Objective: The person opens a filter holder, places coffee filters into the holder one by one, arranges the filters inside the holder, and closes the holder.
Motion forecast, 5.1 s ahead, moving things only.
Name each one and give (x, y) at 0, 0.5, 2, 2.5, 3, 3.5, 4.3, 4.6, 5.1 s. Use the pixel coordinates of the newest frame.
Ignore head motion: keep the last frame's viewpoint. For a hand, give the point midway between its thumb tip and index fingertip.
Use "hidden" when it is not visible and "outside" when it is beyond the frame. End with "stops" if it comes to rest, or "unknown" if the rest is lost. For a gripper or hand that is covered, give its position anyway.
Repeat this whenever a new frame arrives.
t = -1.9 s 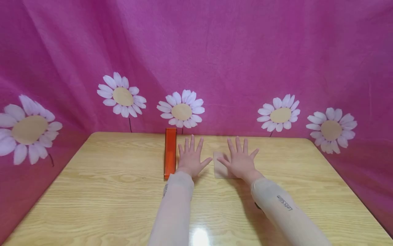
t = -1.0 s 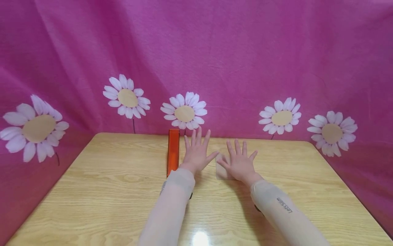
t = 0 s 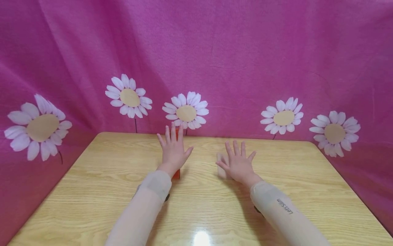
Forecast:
orange filter holder with translucent lid: (177, 173) (177, 173) (183, 160) (185, 162) (187, 165) (195, 171) (195, 171) (195, 171) (192, 181)
left hand: (190, 135) (179, 138) (187, 151) (194, 138) (192, 139) (195, 146) (197, 153) (196, 165) (191, 172)

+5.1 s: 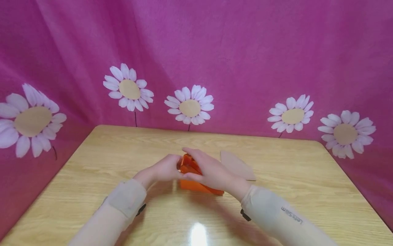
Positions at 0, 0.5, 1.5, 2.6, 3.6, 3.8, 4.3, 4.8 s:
right hand: (187, 161) (191, 162) (214, 157) (233, 164) (246, 174) (246, 175) (250, 150) (244, 164)

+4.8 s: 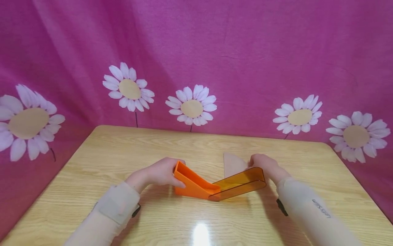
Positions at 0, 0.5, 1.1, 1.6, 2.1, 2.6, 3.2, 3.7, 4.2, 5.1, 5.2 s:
brown paper coffee filter: (234, 165) (235, 166) (237, 165) (236, 157) (242, 150) (241, 143) (220, 149) (207, 159) (199, 166) (196, 174) (196, 175)
right hand: (248, 167) (249, 168) (248, 165) (250, 161) (252, 154) (251, 147) (233, 152) (222, 162) (212, 167) (210, 177) (210, 177)

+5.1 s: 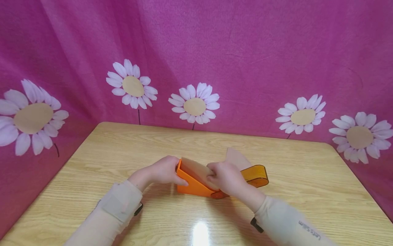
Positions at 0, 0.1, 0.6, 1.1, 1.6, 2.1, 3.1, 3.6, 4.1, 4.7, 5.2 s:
brown paper coffee filter: (237, 159) (237, 159) (237, 159) (237, 159) (237, 159) (237, 159) (239, 155) (241, 152) (247, 145) (248, 132) (233, 138)
right hand: (212, 175) (213, 175) (210, 180) (216, 164) (249, 147) (245, 165) (250, 159) (248, 153) (253, 142) (253, 132) (238, 138)

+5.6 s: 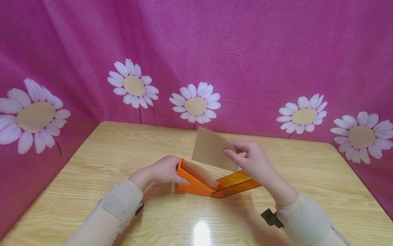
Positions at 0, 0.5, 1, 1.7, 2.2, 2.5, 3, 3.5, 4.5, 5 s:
brown paper coffee filter: (214, 150) (203, 163) (199, 169) (199, 171) (199, 171) (199, 171) (198, 172) (198, 172) (203, 175) (203, 175)
right hand: (226, 154) (214, 163) (209, 171) (210, 175) (209, 170) (208, 168) (211, 176) (212, 174) (247, 159) (245, 168)

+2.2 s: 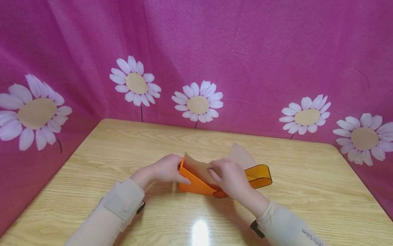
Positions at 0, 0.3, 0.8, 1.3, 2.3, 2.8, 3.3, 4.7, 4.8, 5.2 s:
brown paper coffee filter: (242, 156) (242, 156) (242, 156) (242, 156) (242, 156) (235, 155) (237, 157) (238, 137) (237, 136) (230, 136)
right hand: (211, 169) (211, 168) (213, 175) (214, 174) (249, 159) (247, 168) (249, 165) (247, 140) (247, 140) (240, 139)

